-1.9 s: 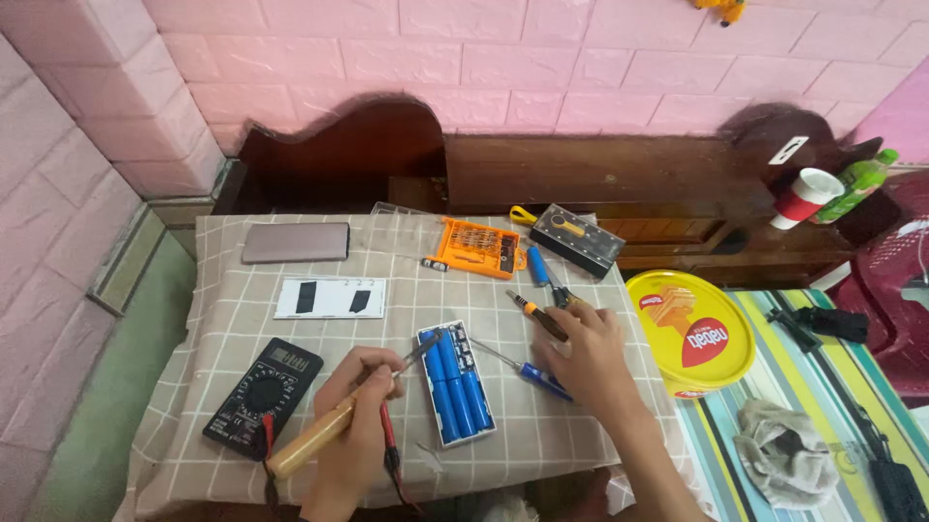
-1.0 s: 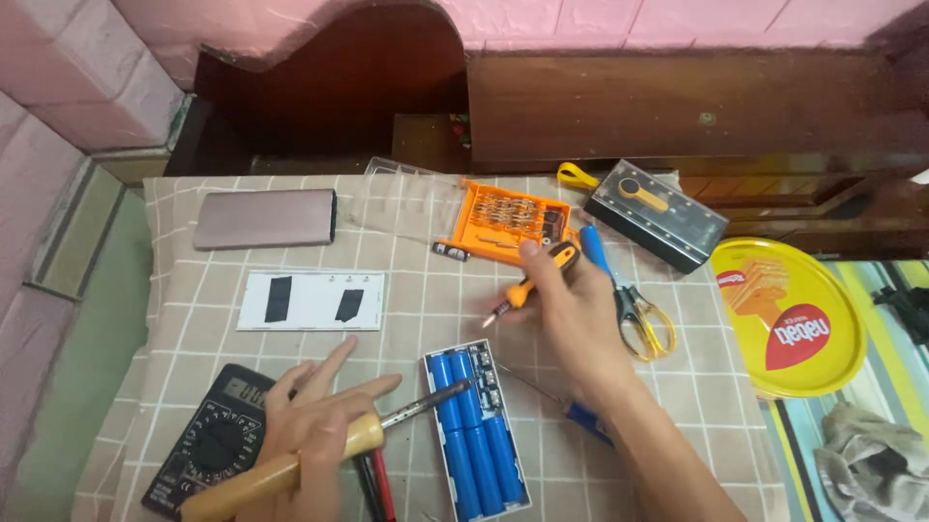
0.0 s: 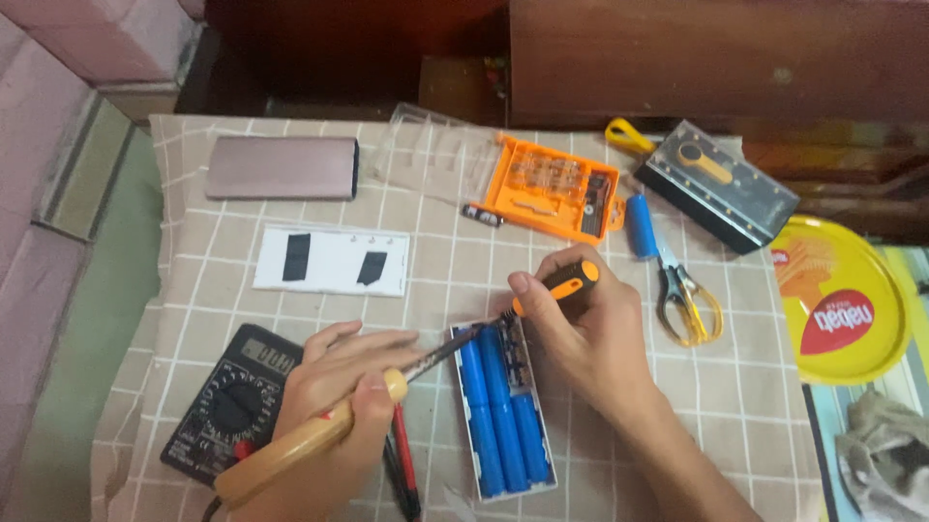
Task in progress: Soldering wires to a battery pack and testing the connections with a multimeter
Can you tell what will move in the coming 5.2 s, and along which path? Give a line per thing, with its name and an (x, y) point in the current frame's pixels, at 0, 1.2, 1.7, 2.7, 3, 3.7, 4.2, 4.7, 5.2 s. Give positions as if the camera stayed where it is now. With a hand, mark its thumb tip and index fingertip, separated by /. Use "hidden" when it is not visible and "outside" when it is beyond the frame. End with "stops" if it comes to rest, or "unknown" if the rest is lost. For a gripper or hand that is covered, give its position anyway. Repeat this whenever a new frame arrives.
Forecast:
wooden-handled soldering iron: (363, 403) (390, 420) (378, 406) (367, 384) (367, 374) (367, 382) (359, 394) (399, 436) (400, 433)
orange and black screwdriver: (555, 289) (555, 312) (557, 305) (550, 303) (554, 304) (561, 306) (583, 312) (583, 323) (589, 332)
left hand: (379, 388)/(425, 371) (424, 390)/(458, 344) (420, 375)/(460, 345) (392, 359)/(443, 337) (379, 343)/(439, 335) (373, 355)/(447, 342) (359, 369)/(430, 350) (417, 409)/(472, 387) (422, 407)/(472, 383)
right hand: (517, 284)/(533, 284) (524, 306)/(534, 310) (528, 299)/(529, 308) (521, 296)/(525, 305) (530, 298)/(526, 308) (554, 296)/(546, 297) (570, 305)/(550, 309) (556, 315)/(567, 321) (563, 320)/(565, 324)

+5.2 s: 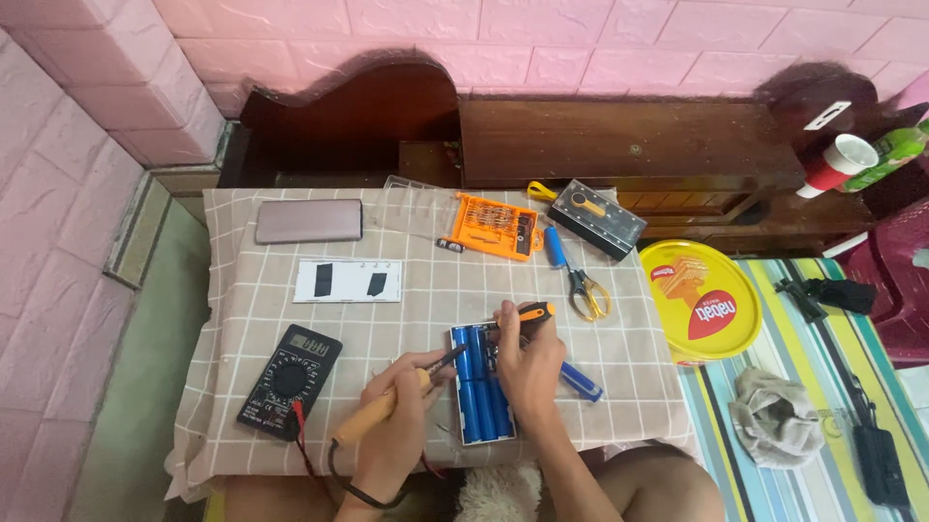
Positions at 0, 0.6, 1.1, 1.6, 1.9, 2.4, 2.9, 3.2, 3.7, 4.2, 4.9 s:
wooden-handled soldering iron: (401, 393) (385, 388) (391, 382) (393, 382) (395, 380) (396, 382) (397, 382) (395, 383) (385, 382) (368, 400) (413, 373)
orange and black screwdriver: (525, 316) (520, 314) (527, 317) (550, 321) (554, 363) (528, 369) (555, 354) (596, 301) (559, 356) (535, 382) (524, 380)
blue battery cell: (476, 354) (476, 354) (476, 354) (476, 354) (476, 354) (493, 374) (503, 360) (542, 287) (534, 282) stops
left hand: (415, 372)/(449, 357) (393, 362)/(436, 356) (419, 361)/(442, 355) (397, 357)/(450, 356) (398, 356)/(449, 357) (398, 358)/(450, 358) (403, 361)/(449, 357) (402, 360)/(450, 357) (418, 369)/(443, 353) (399, 385)/(419, 366) (445, 366)/(453, 349)
right hand: (507, 308)/(510, 314) (506, 308)/(507, 314) (513, 311)/(506, 319) (535, 314)/(536, 316) (533, 360)/(528, 343) (486, 401)/(506, 343) (498, 361)/(532, 346) (534, 286)/(559, 272) (539, 365)/(558, 338) (523, 383)/(519, 374) (511, 384)/(509, 376)

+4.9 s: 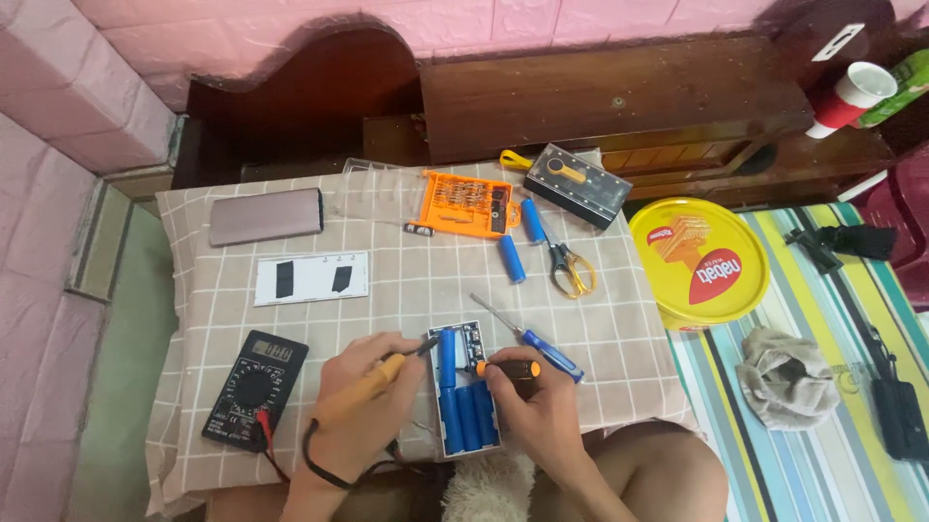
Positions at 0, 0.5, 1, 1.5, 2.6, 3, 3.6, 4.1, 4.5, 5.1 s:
wooden-handled soldering iron: (377, 377) (357, 381) (358, 383) (358, 383) (350, 359) (370, 444) (355, 436) (392, 485) (395, 488) (370, 481)
orange and black screwdriver: (505, 370) (508, 365) (512, 366) (516, 368) (559, 334) (538, 426) (522, 419) (506, 363) (495, 350) (503, 345)
blue battery cell: (447, 358) (447, 358) (447, 358) (457, 352) (478, 278) stops
left hand: (412, 366)/(420, 346) (397, 363)/(420, 358) (398, 362)/(422, 358) (397, 364)/(426, 357) (384, 331)/(405, 317) (405, 423)/(420, 404) (393, 405)/(410, 376) (422, 465)/(425, 429) (424, 471)/(419, 436) (408, 455)/(410, 422)
right hand: (491, 375)/(490, 366) (494, 371)/(490, 361) (498, 371)/(493, 360) (502, 376)/(498, 361) (540, 343)/(543, 321) (525, 433)/(519, 422) (506, 428)/(501, 414) (486, 371)/(483, 357) (477, 357)/(479, 353) (492, 348)/(487, 346)

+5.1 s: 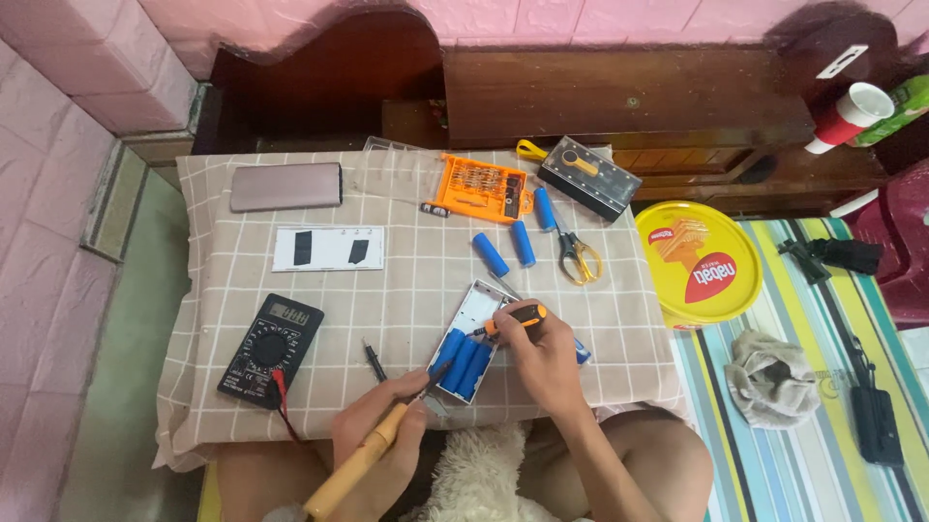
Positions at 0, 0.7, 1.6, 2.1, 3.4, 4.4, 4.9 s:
wooden-handled soldering iron: (383, 434) (405, 421) (406, 407) (391, 404) (394, 413) (387, 406) (438, 399)
orange and black screwdriver: (512, 319) (499, 340) (496, 348) (504, 363) (514, 329) (505, 344) (505, 376)
blue battery cell: (446, 355) (446, 355) (446, 355) (446, 355) (446, 355) (446, 355) (462, 370)
left hand: (420, 413)/(423, 382) (433, 406)/(428, 372) (433, 398)/(431, 369) (422, 391)/(429, 368) (421, 404)/(435, 382) (424, 383)/(441, 364) (466, 388)/(451, 350)
right hand: (502, 321)/(496, 320) (477, 347)/(485, 332) (475, 355)/(483, 341) (479, 366)/(493, 351) (496, 336)/(504, 331) (490, 353)/(491, 346) (489, 384)/(488, 366)

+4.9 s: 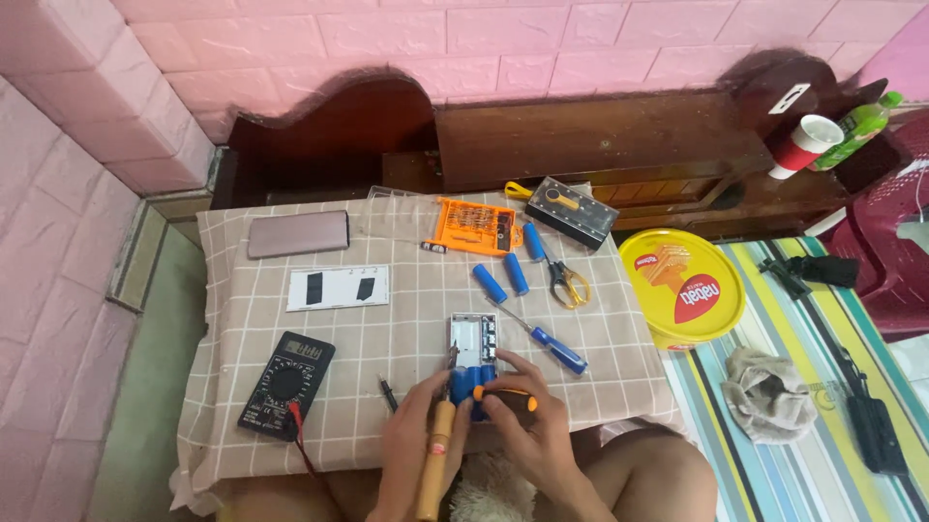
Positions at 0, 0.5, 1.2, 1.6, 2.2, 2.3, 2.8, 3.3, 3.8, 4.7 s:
wooden-handled soldering iron: (441, 423) (446, 302) (361, 437) (462, 436) (646, 392) (639, 388) (637, 379) (627, 377) (611, 377) (558, 400)
orange and black screwdriver: (504, 399) (555, 375) (508, 394) (518, 442) (672, 460) (663, 446) (656, 426) (646, 423) (629, 420) (584, 444)
blue battery cell: (459, 386) (480, 289) (490, 279) stops
black multimeter: (286, 384) (286, 384) (286, 384) (286, 384) (286, 384) (286, 384) (286, 384) (286, 384) (275, 361) (282, 388)
red test probe with lead: hidden hidden hidden hidden hidden hidden hidden (368, 490) (267, 131) (294, 274)
black test probe with lead: (389, 394) (389, 394) (389, 394) (389, 394) (389, 394) (389, 394) (411, 496) (321, 379) (213, 238) (229, 310)
left hand: (467, 412)/(451, 376) (470, 285)/(453, 274) (397, 413)/(390, 383) (454, 394)/(450, 341) (441, 495)/(418, 486) (452, 479)/(434, 467) (454, 480)/(442, 459) (322, 473)/(349, 455) (255, 126)/(243, 132) (462, 407)/(463, 377)
right hand: (488, 407)/(487, 389) (548, 377)/(540, 366) (491, 426)/(494, 409) (490, 464)/(516, 453) (639, 477)/(674, 447) (626, 459)/(666, 444) (629, 429)/(661, 435) (616, 424)/(653, 425) (601, 421)/(633, 427) (552, 452)/(583, 455)

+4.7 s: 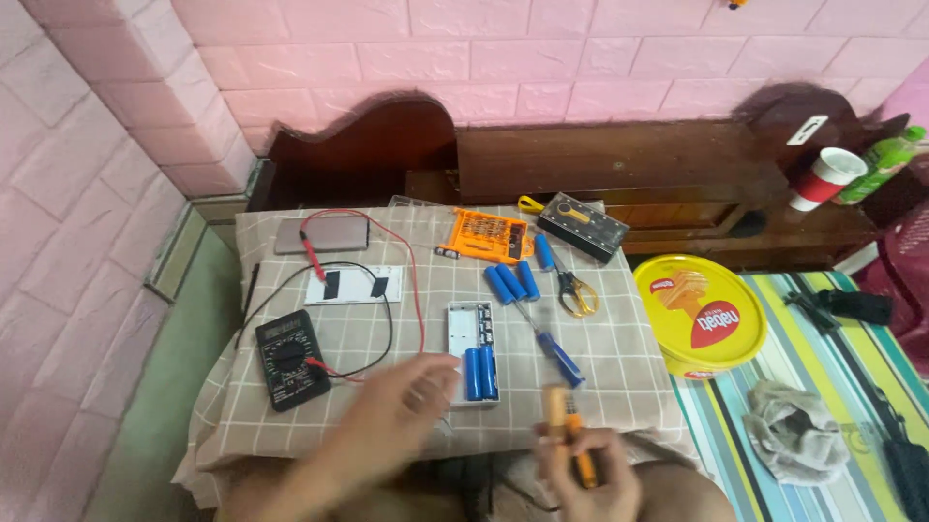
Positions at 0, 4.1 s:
wooden-handled soldering iron: (555, 400) (426, 448)
orange and black screwdriver: (579, 445) (459, 480)
left hand: (456, 390)/(461, 367) (419, 475)/(435, 432)
right hand: (547, 452)/(578, 456) (453, 507)/(464, 506)

